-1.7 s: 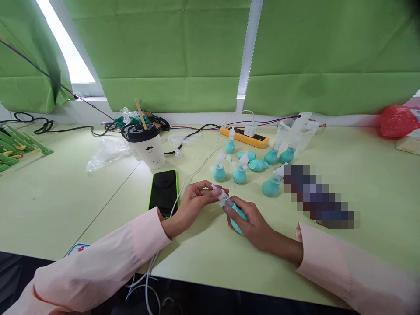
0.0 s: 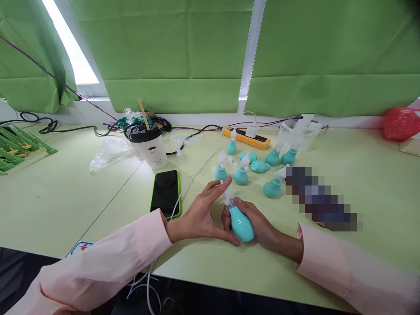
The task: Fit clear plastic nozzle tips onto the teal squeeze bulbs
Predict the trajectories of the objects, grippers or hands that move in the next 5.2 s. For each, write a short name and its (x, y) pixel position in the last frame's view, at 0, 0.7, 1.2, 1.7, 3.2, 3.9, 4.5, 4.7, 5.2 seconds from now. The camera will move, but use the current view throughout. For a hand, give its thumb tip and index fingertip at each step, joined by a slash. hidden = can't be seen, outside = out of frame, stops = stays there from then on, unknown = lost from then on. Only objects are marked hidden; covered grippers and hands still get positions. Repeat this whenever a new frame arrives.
teal squeeze bulb: (241, 224) (240, 223) (237, 203) (252, 192) (256, 185) stops
clear nozzle tip: (226, 190) (227, 193) (244, 186) (260, 176) (265, 168) stops
teal squeeze bulb with nozzle: (220, 172) (220, 172) (220, 172) (221, 174) (207, 160) stops
left hand: (236, 246)/(237, 180) (238, 237)/(239, 186) (209, 179)/(211, 164) (225, 169)/(224, 164) (209, 157)/(206, 150) (226, 164)/(231, 162) (224, 163)/(232, 158) (231, 167)/(231, 170) (231, 175)/(233, 174)
right hand: (234, 197)/(228, 216) (232, 202)/(227, 211) (241, 194)/(245, 193) (257, 182)/(254, 174) (264, 171)/(263, 167) (259, 172)/(262, 165) stops

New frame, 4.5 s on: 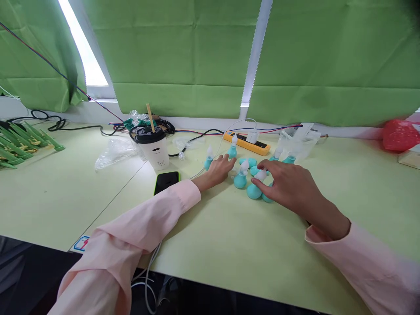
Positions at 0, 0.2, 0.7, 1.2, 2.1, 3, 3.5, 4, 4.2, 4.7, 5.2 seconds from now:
clear plastic nozzle base: hidden hidden (232, 174) (222, 176) (226, 211) (226, 210) (232, 210) (230, 209) stops
left hand: (224, 167)/(232, 162) (230, 171)/(230, 174) (231, 178)/(233, 178) (229, 182)/(226, 184) (224, 209)/(229, 202) (235, 209)/(228, 209) (236, 214)/(234, 212) (237, 217)/(230, 212) stops
right hand: (255, 178)/(260, 170) (255, 178)/(260, 171) (255, 177)/(261, 171) (253, 180)/(259, 164) (240, 219)/(234, 214) (238, 219)/(232, 216) (241, 213)/(235, 206) (241, 216)/(234, 201) (240, 216)/(234, 201) (238, 223)/(233, 203) (235, 233)/(224, 219)

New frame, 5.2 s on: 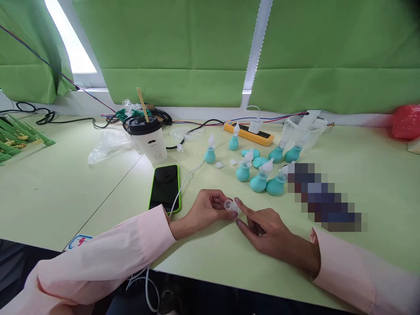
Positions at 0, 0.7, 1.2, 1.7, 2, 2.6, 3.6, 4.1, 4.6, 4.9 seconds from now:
clear plastic nozzle base: (231, 207) hidden hidden hidden hidden (256, 278) (236, 201) (240, 196) (239, 196) (234, 200)
left hand: (241, 216)/(233, 209) (229, 198)/(235, 200) (228, 201)/(235, 201) (228, 201)/(236, 203) (229, 202)/(236, 202) (229, 196)/(234, 199) (242, 212)/(233, 201) (242, 198)/(237, 194) (219, 170)/(224, 171) (240, 148)/(249, 144)
right hand: (239, 228)/(227, 214) (223, 273)/(212, 263) (237, 282)/(227, 275) (234, 290)/(224, 290) (235, 299)/(228, 285) (251, 275)/(235, 250) (237, 210)/(239, 195) (239, 208)/(242, 194) (237, 207)/(238, 193) (234, 212)/(235, 197)

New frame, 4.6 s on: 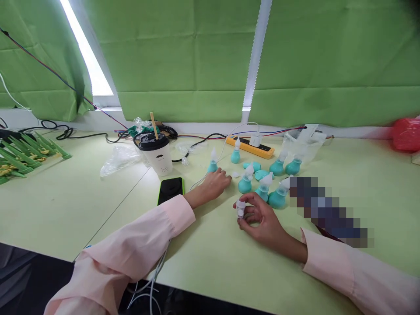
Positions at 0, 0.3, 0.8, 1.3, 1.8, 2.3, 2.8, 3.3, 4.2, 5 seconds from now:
clear plastic nozzle base: (241, 208) (236, 212) (239, 212) (240, 213) (240, 212) (239, 206) (239, 213) (240, 214) (244, 220) (242, 218)
teal squeeze bulb: (253, 165) (253, 165) (254, 162) (232, 148) (223, 190) (222, 194) (221, 202) (222, 205) (222, 208) (222, 211)
left hand: (221, 182)/(227, 183) (242, 161)/(250, 158) (256, 166)/(259, 159) (234, 147)/(222, 127) (222, 185)/(218, 182) (221, 191)/(220, 189) (227, 197)/(223, 201) (228, 201)/(222, 203) (235, 208)/(226, 207) (234, 212)/(228, 207)
right hand: (239, 220)/(240, 205) (236, 225)/(237, 209) (237, 226)/(240, 210) (239, 227)/(242, 209) (235, 222)/(242, 207) (237, 213)/(234, 206) (238, 219)/(244, 217) (238, 220)/(244, 220) (240, 225)/(246, 227) (243, 226)/(241, 229)

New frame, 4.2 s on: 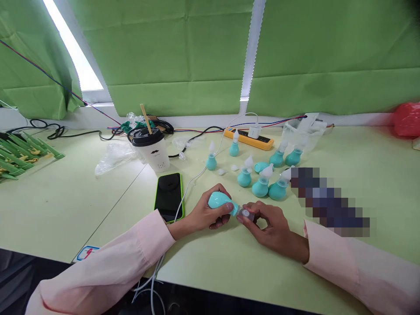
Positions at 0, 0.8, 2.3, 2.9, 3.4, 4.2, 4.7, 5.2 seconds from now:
teal squeeze bulb: (222, 203) (222, 206) (265, 217) (263, 220) (266, 222) (263, 222) (210, 175) (210, 178)
clear nozzle tip: (221, 171) (221, 171) (231, 191) (233, 201) (234, 207) (233, 208) (211, 158) (210, 160)
left hand: (235, 202)/(226, 202) (235, 207)/(228, 201) (232, 191)/(232, 189) (232, 200)/(233, 200) (235, 208)/(231, 206) (237, 219)/(239, 207) (216, 161)/(212, 161) (221, 154)/(219, 146)
right hand: (241, 219)/(247, 221) (244, 220)/(242, 222) (250, 214)/(248, 207) (248, 218)/(247, 207) (250, 221)/(247, 209) (248, 223)/(243, 210) (247, 217)/(243, 204) (247, 221)/(242, 216)

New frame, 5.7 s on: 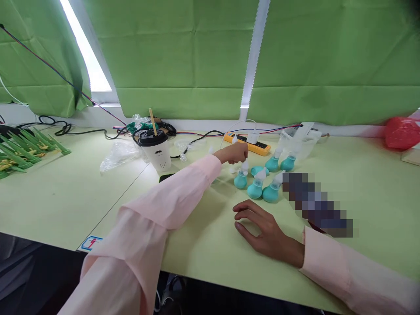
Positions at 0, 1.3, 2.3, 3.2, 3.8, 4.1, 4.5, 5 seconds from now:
clear plastic nozzle base: hidden hidden (234, 166) (236, 220) (236, 213) (237, 211) (236, 210) (231, 213)
right hand: (240, 224)/(236, 223) (240, 225)/(236, 224) (240, 226)/(239, 208) (236, 225)/(230, 220) (236, 215)/(232, 209) (236, 217)/(231, 207) (236, 215)/(234, 207) (233, 220)/(234, 213)

